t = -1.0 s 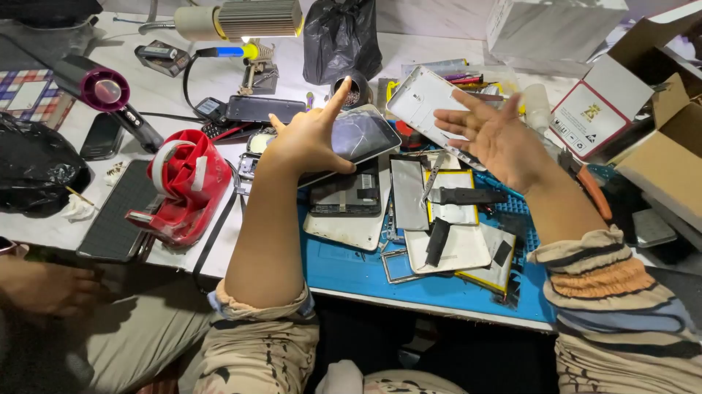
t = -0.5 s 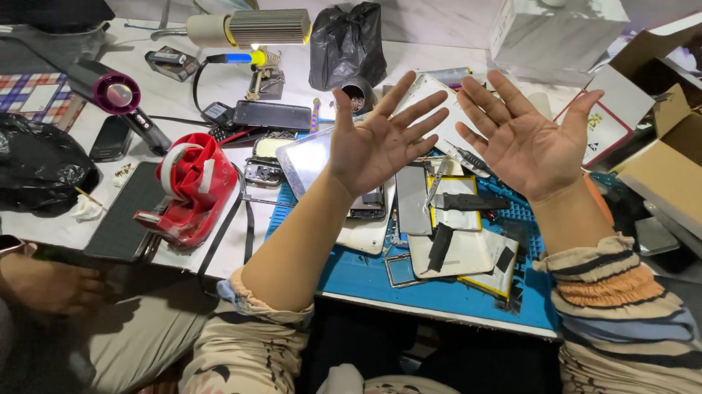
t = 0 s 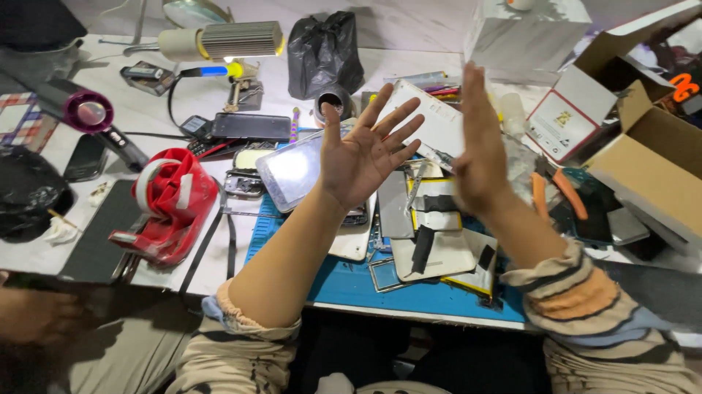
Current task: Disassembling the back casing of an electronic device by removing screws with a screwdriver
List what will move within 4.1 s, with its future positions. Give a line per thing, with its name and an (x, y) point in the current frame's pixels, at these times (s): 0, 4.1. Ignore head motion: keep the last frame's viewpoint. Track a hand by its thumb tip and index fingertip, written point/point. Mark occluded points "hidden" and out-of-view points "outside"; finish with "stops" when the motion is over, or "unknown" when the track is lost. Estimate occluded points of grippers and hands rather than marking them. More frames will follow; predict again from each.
left hand: (326, 102)/(392, 87) (358, 193)/(356, 154)
right hand: (461, 162)/(468, 77) outside

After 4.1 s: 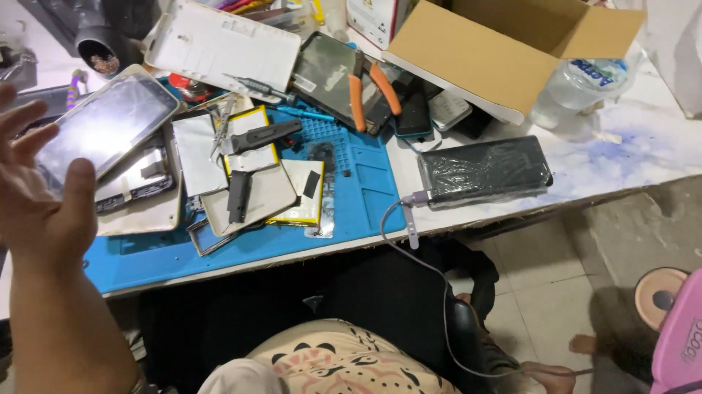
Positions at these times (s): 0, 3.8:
left hand: (79, 158)/(13, 109) (152, 248)/(164, 234)
right hand: (456, 297)/(450, 295) outside/(473, 378)

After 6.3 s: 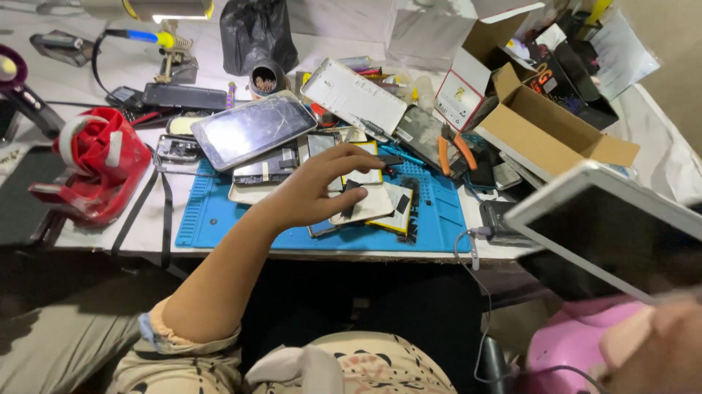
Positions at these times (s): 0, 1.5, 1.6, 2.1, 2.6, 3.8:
white tablet with exposed back frame: hidden (422, 58) (413, 66) (403, 91) (343, 109) (307, 81)
black tablet with cracked screen: hidden (296, 98) (296, 102) (245, 119) stops
black-handled pry knife: (389, 161) (389, 161) (389, 161) (389, 161) hidden (392, 95)
left hand: (367, 192)/(384, 166) (250, 81)/(259, 74) (250, 86)/(255, 80) (335, 121)/(301, 37) (358, 121)/(302, 60) (294, 58)/(287, 69)

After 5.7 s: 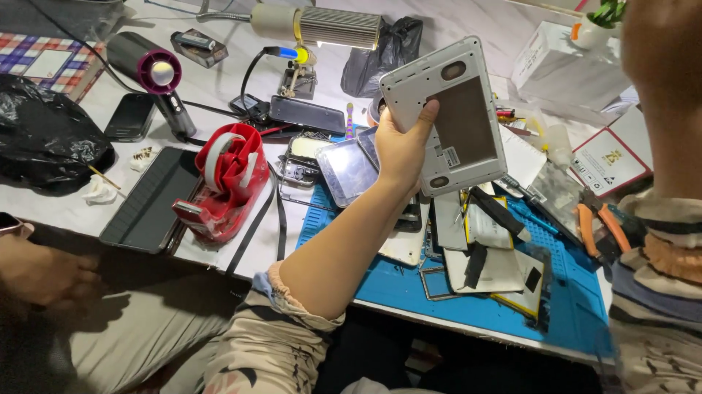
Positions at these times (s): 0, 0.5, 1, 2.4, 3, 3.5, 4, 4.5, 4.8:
white tablet with exposed back frame: (444, 117) (446, 116) (444, 118) (458, 127) (462, 131) (472, 137) (473, 141) (485, 161) (488, 166)
black-handled pry knife: (499, 213) (499, 213) (497, 212) (694, 92) (618, 112) (626, 110) (636, 122) (670, 142) (679, 156)
left hand: (434, 104)/(418, 99) (432, 103)/(417, 99) (426, 103)/(413, 102) (438, 110)/(425, 106) (444, 114)/(432, 111) (457, 120)/(444, 111) (462, 121)/(446, 111) (477, 137)/(465, 118) (482, 145)/(475, 113)

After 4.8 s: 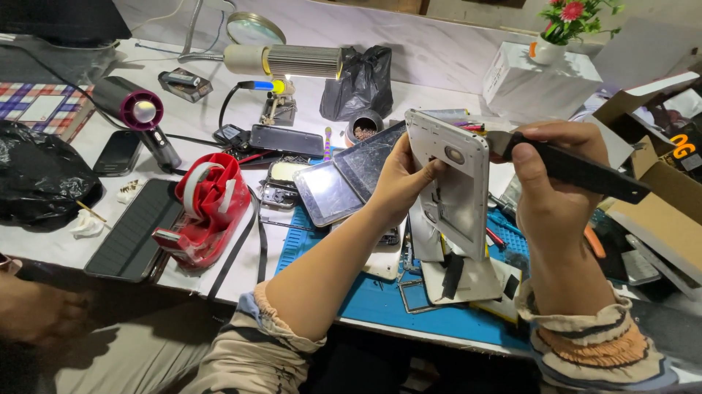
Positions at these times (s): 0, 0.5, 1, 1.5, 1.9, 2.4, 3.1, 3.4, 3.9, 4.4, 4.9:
black-handled pry knife: (570, 165) (582, 170) (567, 182) (564, 182) (558, 190) (556, 194) (546, 201) (558, 192) (559, 169) (566, 169) (554, 192)
left hand: (439, 162)/(435, 132) (438, 165)/(437, 132) (438, 166)/(433, 137) (440, 163)/(432, 134) (437, 164)/(430, 134) (436, 163)/(430, 137) (451, 155)/(434, 135) (438, 159)/(428, 134) (441, 162)/(389, 104) (447, 162)/(410, 107) (448, 167)/(412, 120)
right hand: (525, 145)/(539, 136) (536, 148)/(550, 142) (523, 155)/(535, 152) (516, 153)/(531, 154) (512, 162)/(526, 162) (511, 167)/(524, 166) (499, 178)/(504, 179) (520, 167)/(531, 165) (513, 152)/(536, 147) (520, 151)/(544, 147) (511, 164)/(532, 164)

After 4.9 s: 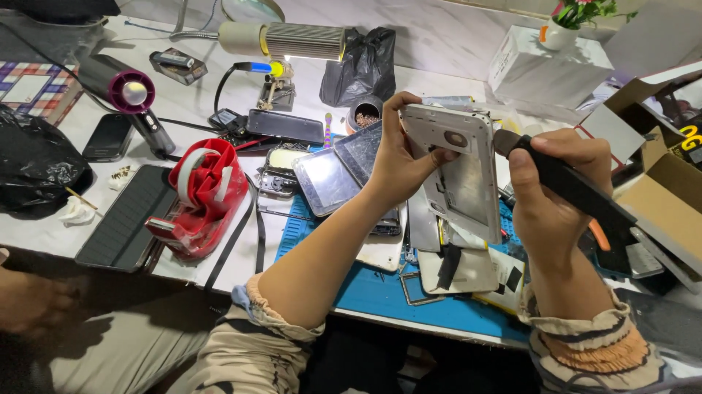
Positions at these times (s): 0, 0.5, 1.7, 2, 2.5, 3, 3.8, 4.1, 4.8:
white tablet with exposed back frame: (453, 170) (454, 173) (432, 167) (441, 156) (461, 152) (462, 132) (467, 125) (423, 119) (389, 122)
black-handled pry knife: (568, 181) (546, 211) (530, 191) (538, 192) (551, 171) (561, 166) (558, 170) (518, 160) (486, 184)
left hand: (455, 153)/(418, 103) (457, 160)/(420, 108) (413, 131)/(399, 103) (408, 118)/(395, 121) (410, 133)/(384, 132) (410, 129)/(380, 109) (436, 138)/(402, 105) (380, 111)/(383, 108) (366, 116)/(386, 110)
right hand: (522, 151)/(545, 151) (501, 171)/(511, 177) (520, 171)/(485, 176) (515, 168)/(484, 174) (517, 155)/(500, 151) (530, 144)/(504, 138) (524, 144)/(498, 138) (494, 164)/(499, 170) (481, 195)/(503, 189)

